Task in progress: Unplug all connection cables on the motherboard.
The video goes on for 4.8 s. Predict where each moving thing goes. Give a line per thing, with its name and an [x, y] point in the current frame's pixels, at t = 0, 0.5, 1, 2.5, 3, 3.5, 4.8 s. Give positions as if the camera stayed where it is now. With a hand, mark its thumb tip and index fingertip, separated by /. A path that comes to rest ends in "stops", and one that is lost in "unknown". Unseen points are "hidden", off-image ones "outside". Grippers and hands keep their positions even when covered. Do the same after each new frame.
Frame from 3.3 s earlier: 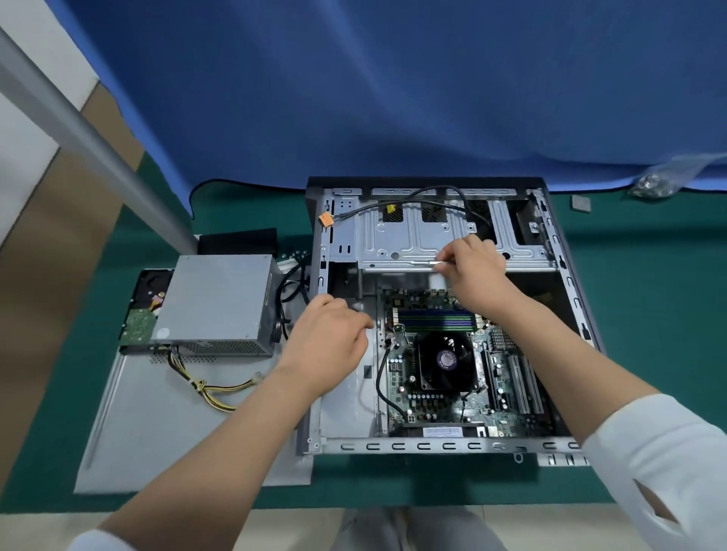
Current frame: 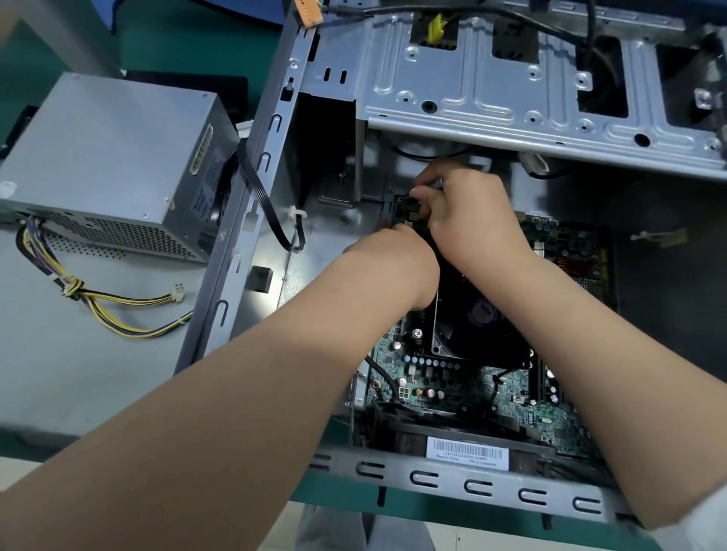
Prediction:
left hand: [411, 252]/[397, 248] [410, 251]/[398, 249] [411, 253]/[399, 249] [412, 257]/[401, 261] [413, 253]/[402, 254] [415, 255]/[406, 256] [402, 261]/[387, 236]
right hand: [430, 191]/[413, 189] [435, 205]/[414, 192] [413, 182]/[438, 198] [421, 197]/[417, 188] [419, 196]/[419, 180] [425, 189]/[422, 178] [425, 197]/[415, 190]

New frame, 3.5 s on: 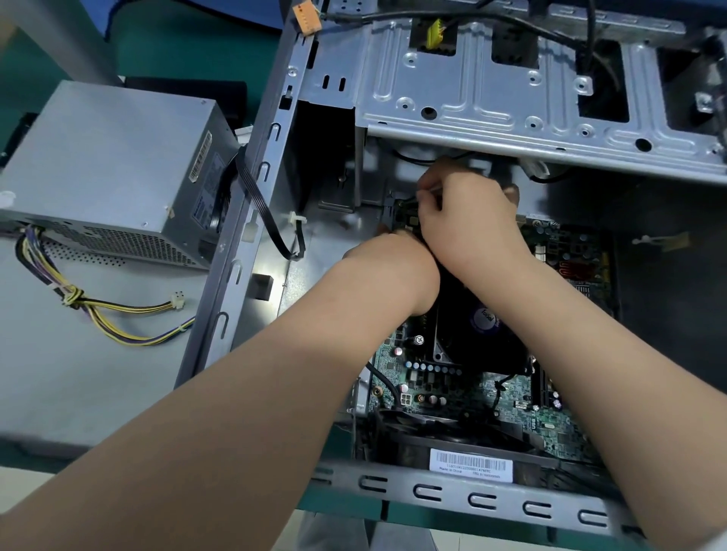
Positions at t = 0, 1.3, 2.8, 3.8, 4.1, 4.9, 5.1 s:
slim gray screwdriver: [435, 194] [438, 198] outside outside outside [463, 48] [464, 41]
small metal screw: hidden hidden [669, 253] outside hidden hidden hidden
left hand: [415, 260]/[407, 260] [403, 266]/[387, 240] [685, 237]/[678, 188] outside [198, 24]/[212, 21] [256, 103]/[275, 114] [245, 85]/[263, 96]
right hand: [425, 194]/[422, 183] [425, 201]/[415, 194] outside outside outside [442, 45]/[430, 33] [444, 24]/[430, 27]

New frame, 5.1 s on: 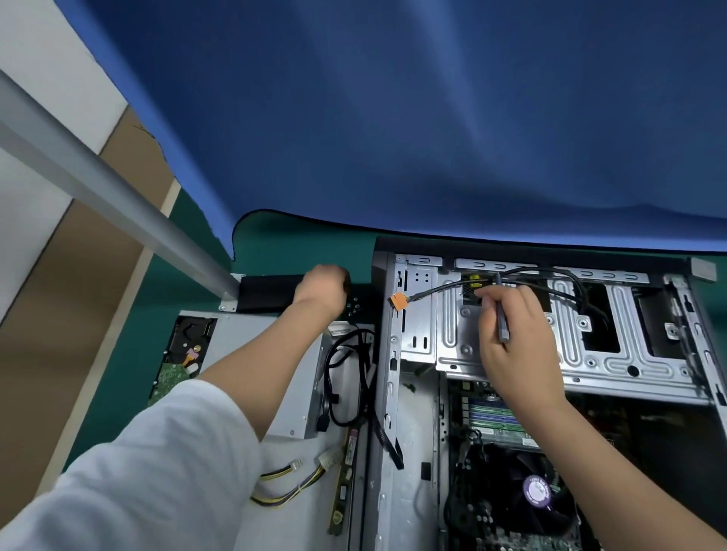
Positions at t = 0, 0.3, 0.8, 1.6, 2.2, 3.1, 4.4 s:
slim gray screwdriver: [501, 312] [540, 325] [679, 467] [597, 384] [588, 385] hidden hidden
left hand: [333, 288]/[342, 287] [332, 300]/[339, 297] [548, 473]/[533, 441] [529, 449]/[520, 430] [530, 448]/[522, 429] [528, 445]/[521, 427] [533, 450]/[520, 432]
right hand: [487, 303]/[476, 295] [515, 304]/[500, 301] [658, 446]/[646, 454] [616, 393]/[602, 385] [602, 386]/[589, 376] [596, 409]/[583, 390] [598, 406]/[600, 413]

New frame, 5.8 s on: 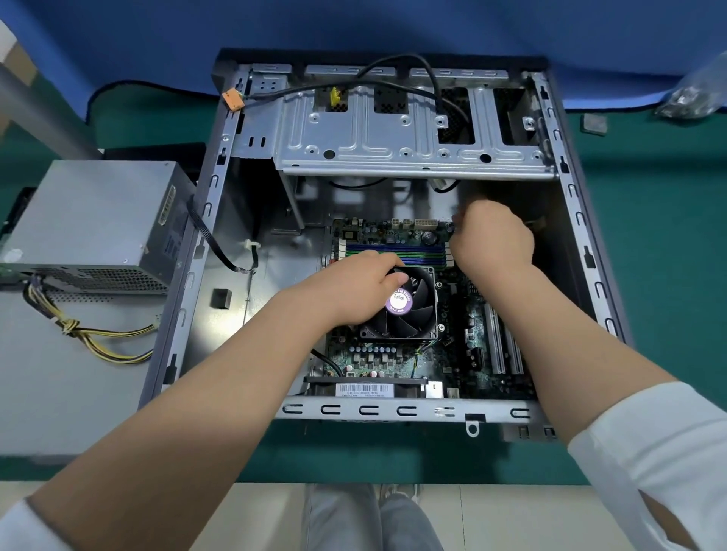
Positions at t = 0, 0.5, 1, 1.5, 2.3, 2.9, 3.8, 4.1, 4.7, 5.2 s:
right hand: [464, 228]/[468, 226] [472, 224]/[467, 228] [472, 227]/[472, 237] [466, 220]/[471, 227] [472, 225]/[473, 228] [468, 214]/[471, 228] [471, 203]/[480, 231] [468, 219]/[458, 213] [465, 206]/[476, 235] [464, 208]/[473, 234]

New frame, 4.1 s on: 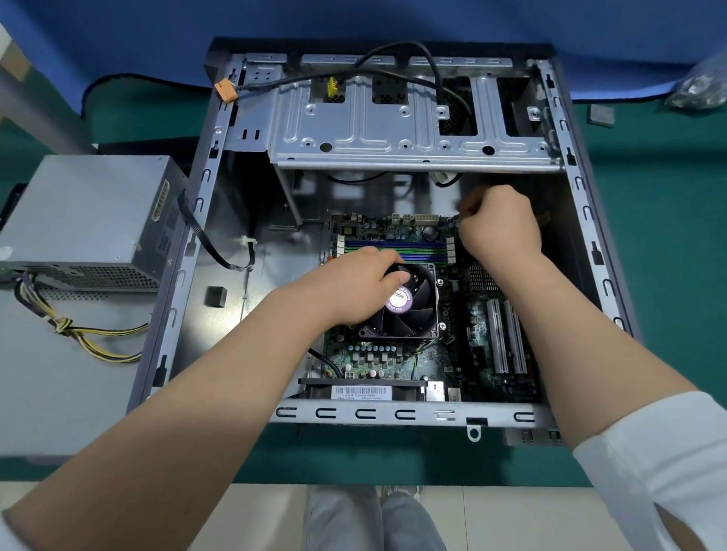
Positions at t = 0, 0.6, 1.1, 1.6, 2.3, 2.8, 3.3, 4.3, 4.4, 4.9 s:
slim gray screwdriver: [463, 215] hidden hidden hidden [463, 214] [464, 229] [441, 210] [254, 84] [259, 81] [267, 82]
small metal screw: hidden hidden hidden hidden hidden [430, 225] [389, 209] hidden hidden hidden
left hand: [406, 271]/[401, 266] [406, 271]/[401, 264] [406, 271]/[401, 265] [407, 270]/[402, 264] [406, 271]/[401, 263] [393, 232]/[397, 217] [377, 212]/[387, 206] [191, 116]/[199, 118] [202, 128]/[212, 131] [196, 150]/[204, 152]
right hand: [470, 214]/[461, 208] [468, 201]/[479, 230] [467, 203]/[476, 230] [475, 210]/[471, 223] [475, 212]/[474, 224] [476, 228]/[479, 227] [441, 207]/[455, 211] [229, 66]/[240, 95] [233, 65]/[244, 93] [242, 63]/[253, 92]

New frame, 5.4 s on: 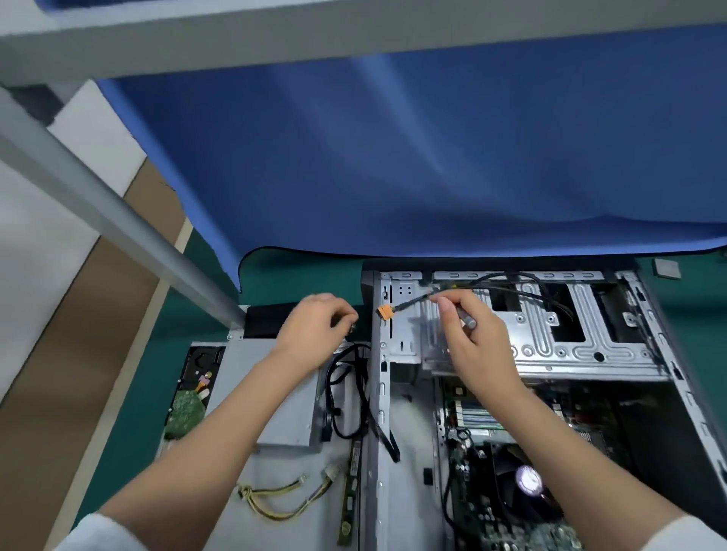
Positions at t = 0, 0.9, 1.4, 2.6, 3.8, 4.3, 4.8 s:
slim gray screwdriver: [463, 316] [504, 405] [474, 420] [463, 419] hidden hidden hidden
left hand: [353, 314]/[356, 316] [483, 451]/[465, 461] [462, 456]/[464, 460] [450, 465]/[461, 486] [448, 484]/[450, 478] [448, 489]/[446, 465] [453, 485]/[449, 472]
right hand: [440, 298]/[426, 300] [483, 398]/[494, 406] [466, 412]/[470, 416] [451, 417]/[455, 415] [456, 412]/[447, 395] stops

